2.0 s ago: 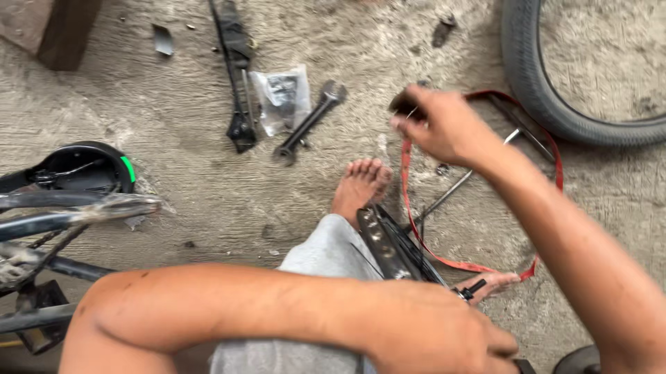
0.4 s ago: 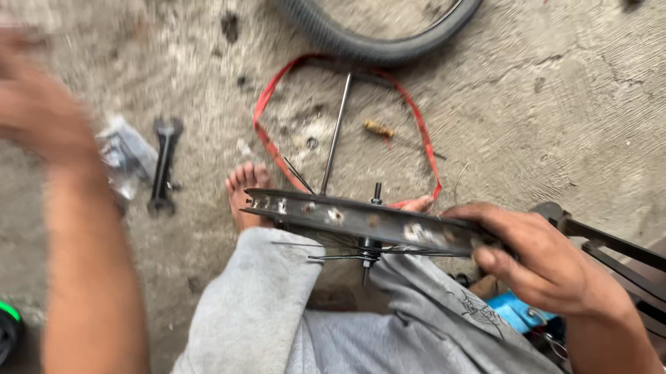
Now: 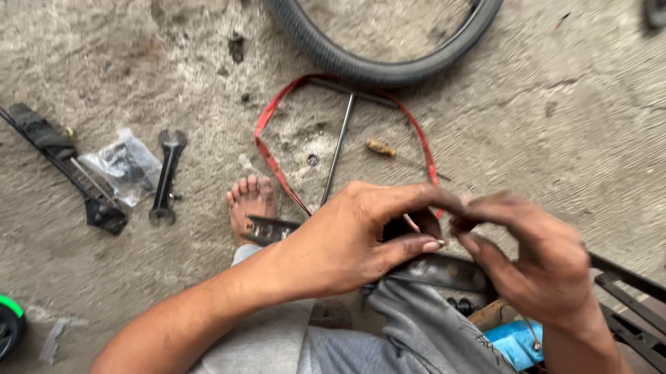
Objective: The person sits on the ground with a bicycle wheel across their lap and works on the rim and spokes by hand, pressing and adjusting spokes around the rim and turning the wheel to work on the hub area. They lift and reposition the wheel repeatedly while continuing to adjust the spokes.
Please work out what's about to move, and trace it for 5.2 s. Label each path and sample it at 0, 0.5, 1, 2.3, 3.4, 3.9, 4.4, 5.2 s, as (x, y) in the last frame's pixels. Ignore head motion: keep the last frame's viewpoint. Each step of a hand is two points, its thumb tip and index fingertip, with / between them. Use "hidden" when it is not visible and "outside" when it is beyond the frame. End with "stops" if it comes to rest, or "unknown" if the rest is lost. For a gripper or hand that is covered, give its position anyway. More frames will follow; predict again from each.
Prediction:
black spoked bicycle wheel: (380, 260) (388, 254) (375, 245) (366, 255) (357, 255) (356, 255) (353, 222) (382, 213)
small metal spoke nipple: (441, 243) (437, 232) (447, 214) hidden hidden hidden hidden hidden
left hand: (431, 240)/(455, 206) (428, 233)/(441, 166) (394, 325)/(382, 280) (406, 280)/(429, 248) (408, 281)/(417, 247) (406, 279)/(416, 251) (422, 267)/(439, 244) (468, 276)/(504, 250)
right hand: (459, 244)/(457, 217) (444, 239)/(444, 221) (456, 218)/(454, 204) (435, 274)/(420, 250) (439, 290)/(412, 251) (443, 289)/(410, 252) (470, 257)/(448, 238) (531, 272)/(520, 246)

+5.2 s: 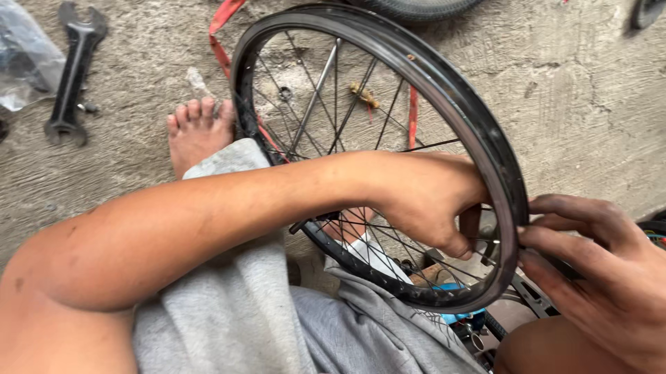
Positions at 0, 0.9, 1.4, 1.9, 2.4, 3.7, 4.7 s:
black spoked bicycle wheel: (369, 171) (375, 159) (383, 181) (393, 188) (388, 192) (387, 197) (375, 171)
left hand: (460, 255)/(499, 231) (479, 209)/(496, 168) (437, 187)/(442, 167) (400, 187)/(408, 170) (393, 191)/(406, 177) (399, 201)/(406, 182) (344, 114)/(359, 94)
right hand: (519, 257)/(520, 230) (533, 207)/(543, 168) (466, 230)/(527, 178) (434, 254)/(488, 205) (432, 271)/(479, 218) (435, 288)/(453, 232) (455, 202)/(533, 123)

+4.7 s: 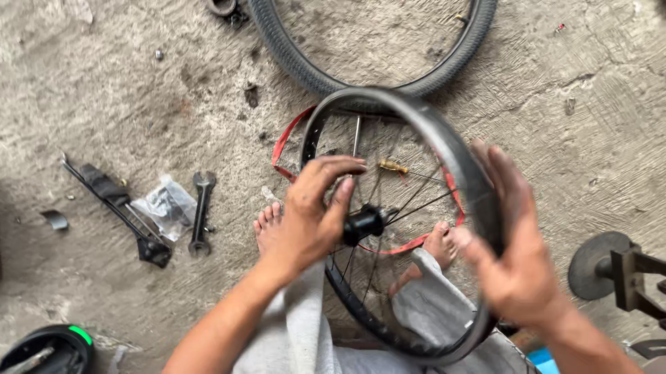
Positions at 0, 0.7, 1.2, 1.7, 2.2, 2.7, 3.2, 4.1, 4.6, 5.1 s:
black spoked bicycle wheel: (385, 223) (394, 198) (381, 202) stops
left hand: (354, 189)/(362, 173) (360, 217)/(364, 205) (350, 194)/(361, 184) (399, 166)/(401, 159) (345, 227)/(339, 202) (336, 220)/(343, 213) (299, 247)/(307, 233) (342, 201)/(344, 178) (331, 218)/(335, 212) (367, 154)/(377, 145)
right hand: (459, 234)/(491, 157) (486, 158)/(478, 121) (451, 140)/(444, 116) (400, 184)/(402, 170) (398, 179)/(399, 180) (395, 177)/(388, 179) (398, 177)/(390, 178) (383, 189)/(378, 185) (388, 187)/(383, 183) (376, 182)/(377, 184)

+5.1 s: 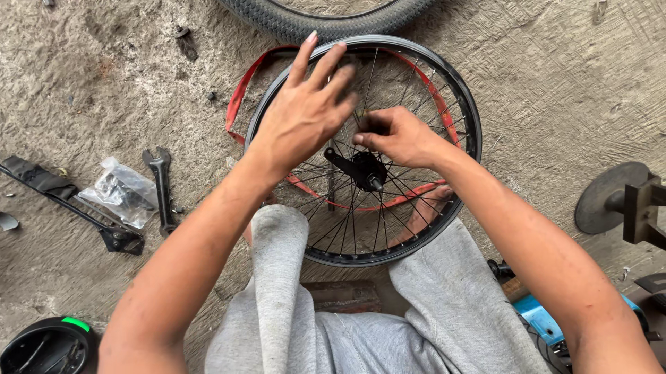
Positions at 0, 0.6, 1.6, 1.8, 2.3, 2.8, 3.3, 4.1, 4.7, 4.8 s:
black spoked bicycle wheel: (364, 161) (364, 162) (363, 161) (364, 161) (364, 160) (370, 153) (375, 154) stops
left hand: (337, 109)/(349, 96) (334, 190)/(324, 144) (314, 191)/(313, 183) (302, 194)/(305, 184) (326, 182)/(324, 178) (351, 188)/(353, 187) (341, 185)/(344, 183) (336, 189)/(339, 184) (357, 174)/(362, 166) (360, 171)/(363, 165)
right hand: (354, 139)/(356, 140) (362, 137)/(361, 136) (362, 137)/(359, 136) (362, 136)/(359, 136) (358, 150)/(356, 142) (385, 160)/(390, 149) (368, 142)/(385, 139) (436, 112)/(429, 112) (416, 94)/(408, 94) (412, 91)/(404, 92)

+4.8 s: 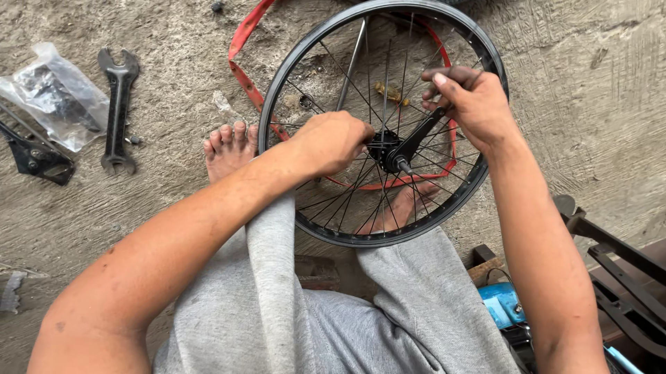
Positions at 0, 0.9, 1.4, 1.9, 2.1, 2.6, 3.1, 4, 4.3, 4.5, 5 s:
left hand: (362, 147)/(364, 142) (388, 111)/(383, 108) (398, 80)/(395, 68) (323, 171)/(330, 161) (326, 170)/(321, 152) (337, 160)/(330, 159) (330, 162)/(325, 157) (339, 165)/(336, 152) (340, 166)/(338, 155) (345, 164)/(343, 153) (357, 129)/(346, 130)
right hand: (437, 78)/(426, 77) (421, 89)/(414, 80) (404, 106)/(403, 97) (406, 107)/(401, 100) (405, 105)/(400, 99) (412, 100)/(402, 100) (414, 95)/(403, 99) (414, 96)/(401, 101) (414, 96)/(401, 101) (415, 97)/(402, 101) (433, 88)/(418, 92)

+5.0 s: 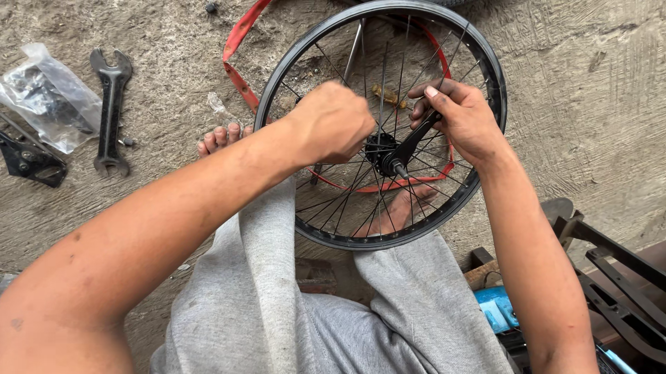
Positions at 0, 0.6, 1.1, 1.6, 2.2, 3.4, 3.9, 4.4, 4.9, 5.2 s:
left hand: (351, 132)/(340, 133) (341, 149)/(343, 145) (350, 140)/(355, 134) (359, 129)/(351, 132) (348, 146)/(348, 146) (327, 140)/(318, 136) (377, 84)/(378, 75) (414, 76)/(417, 65) (420, 77)/(412, 61) (428, 84)/(427, 88)
right hand: (429, 91)/(413, 95) (428, 89)/(412, 95) (428, 89)/(412, 94) (430, 89)/(414, 94) (429, 87)/(414, 93) (352, 147)/(356, 134) (409, 97)/(409, 95) (422, 96)/(406, 81) (474, 72)/(463, 59) (466, 51)/(471, 31)

